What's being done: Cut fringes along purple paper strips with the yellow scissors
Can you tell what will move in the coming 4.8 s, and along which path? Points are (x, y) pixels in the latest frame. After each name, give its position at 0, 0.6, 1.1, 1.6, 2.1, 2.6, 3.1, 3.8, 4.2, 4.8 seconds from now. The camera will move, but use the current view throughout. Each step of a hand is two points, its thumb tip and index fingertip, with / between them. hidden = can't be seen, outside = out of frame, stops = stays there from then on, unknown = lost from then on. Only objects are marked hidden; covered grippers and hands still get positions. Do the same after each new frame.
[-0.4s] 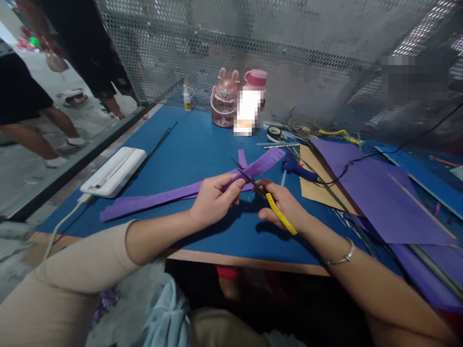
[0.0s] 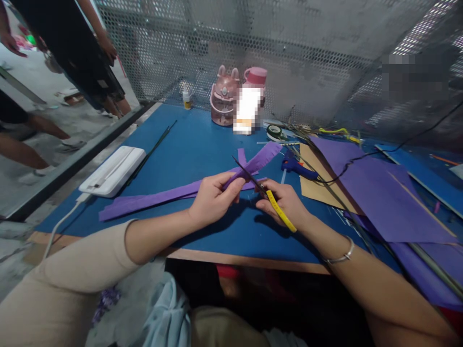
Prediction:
left hand: (243, 179)/(238, 197) (244, 177)/(238, 196) (244, 178)/(238, 198) (244, 178)/(245, 185) (244, 176)/(244, 186) (247, 180)/(246, 193) (237, 180)/(244, 167) (242, 175)/(243, 181) (244, 174)/(241, 185) (245, 177)/(243, 190)
right hand: (252, 204)/(254, 193) (258, 221)/(252, 185) (253, 206)/(253, 190) (254, 196)/(258, 191) (255, 219)/(252, 184) (261, 215)/(249, 189) (255, 200)/(256, 189) (252, 198)/(255, 191) (254, 200)/(256, 188) (258, 209)/(254, 192)

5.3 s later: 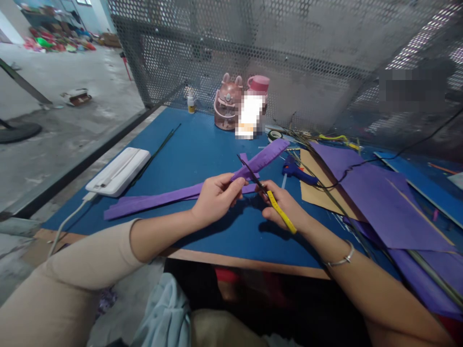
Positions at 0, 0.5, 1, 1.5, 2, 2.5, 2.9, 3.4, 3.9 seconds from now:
left hand: (246, 178)/(246, 189) (248, 182)/(246, 193) (246, 180)/(248, 190) (246, 181)/(248, 191) (245, 180)/(247, 190) (246, 180)/(246, 193) (247, 182)/(242, 199) (244, 179)/(246, 191) (246, 180)/(241, 199)
right hand: (261, 213)/(255, 192) (260, 213)/(251, 193) (256, 203)/(257, 196) (266, 220)/(248, 191) (257, 206)/(256, 197) (267, 225)/(249, 192) (263, 216)/(253, 198) (258, 208)/(255, 197) (265, 216)/(252, 197)

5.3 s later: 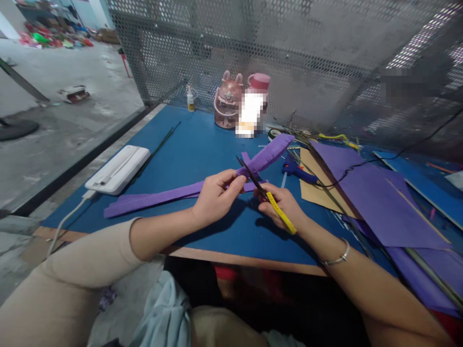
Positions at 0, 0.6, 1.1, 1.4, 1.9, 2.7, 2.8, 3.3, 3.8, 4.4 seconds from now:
yellow-handled scissors: (265, 193) (265, 193) (265, 192) (266, 194) (264, 194) (264, 195) (264, 195) (262, 191) (271, 199) (289, 213)
purple paper strip: (264, 157) (264, 156) (262, 154) (260, 150) (263, 155) (266, 157) (266, 156) (263, 153) (221, 144) (225, 162)
left hand: (245, 177)/(242, 190) (245, 178)/(244, 183) (246, 177)/(244, 183) (244, 173)/(241, 181) (246, 178)/(245, 184) (247, 179)/(247, 188) (247, 179)/(248, 187) (244, 174)/(241, 185) (172, 129)/(159, 107) (227, 168)/(229, 158)
right hand: (256, 207)/(254, 196) (265, 218)/(252, 195) (257, 207)/(255, 198) (265, 221)/(251, 193) (257, 211)/(250, 196) (255, 215)/(253, 194) (254, 214)/(253, 194) (252, 213)/(252, 191) (274, 205)/(271, 192) (289, 221)/(276, 211)

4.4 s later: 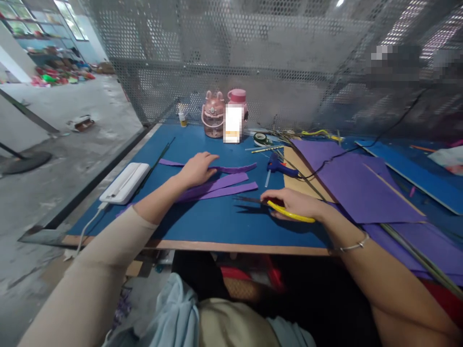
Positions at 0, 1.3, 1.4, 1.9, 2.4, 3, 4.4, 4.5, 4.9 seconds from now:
yellow-handled scissors: (271, 204) (288, 182) (286, 181) (283, 178) (284, 178) (294, 176) (288, 140) (286, 144) (278, 165)
purple paper strip: (213, 168) (243, 176) (228, 191) (217, 200) (217, 200) (217, 200) hidden hidden hidden
purple paper strip: (197, 190) (197, 190) (197, 190) (214, 152) (212, 157) (216, 168) (186, 192) (185, 195) (194, 197)
purple paper strip: hidden (228, 159) (228, 159) (228, 159) (223, 165) (225, 170) (159, 207) (165, 206) (165, 206)
purple paper strip: (221, 192) (221, 192) (221, 192) (221, 192) (221, 192) (224, 174) (150, 213) stops
left hand: (216, 173)/(218, 164) (225, 172)/(218, 171) (222, 198)/(216, 186) (213, 157)/(207, 148) (206, 164)/(204, 162) (217, 176)/(214, 173) (225, 211)/(222, 188) (232, 208)/(228, 190) (243, 206)/(241, 198)
right hand: (271, 211)/(261, 204) (277, 179)/(287, 170) (276, 180)/(285, 171) (274, 181)/(282, 172) (275, 181)/(283, 172) (284, 174)/(294, 166) (273, 143)/(280, 137) unknown

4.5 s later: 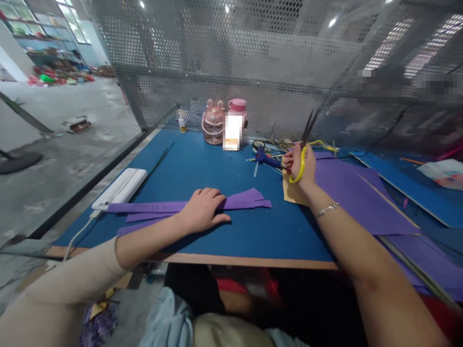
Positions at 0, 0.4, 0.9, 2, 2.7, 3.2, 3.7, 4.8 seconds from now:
yellow-handled scissors: (286, 153) (278, 175) (265, 192) (254, 199) stops
purple paper strip: (185, 205) (189, 207) (236, 185) stops
left hand: (231, 217)/(228, 198) (243, 215)/(240, 206) (236, 188)/(234, 189) (234, 189)/(236, 189) (236, 191)/(238, 193) stops

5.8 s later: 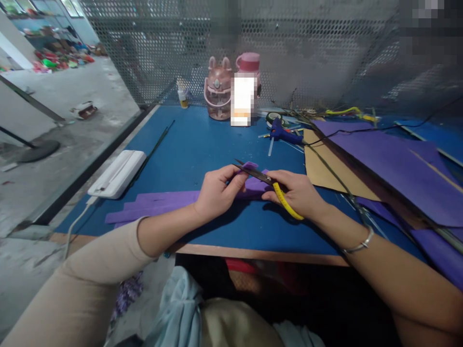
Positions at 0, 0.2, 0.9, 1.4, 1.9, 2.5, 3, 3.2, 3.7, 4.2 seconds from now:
right hand: (261, 198)/(261, 180) (261, 192)/(265, 179) (262, 200)/(261, 180) (261, 196)/(261, 181) (263, 205)/(260, 181) (262, 195)/(262, 180) (264, 208)/(260, 178) (266, 212)/(260, 181) (262, 201)/(262, 185) (263, 209)/(260, 179)

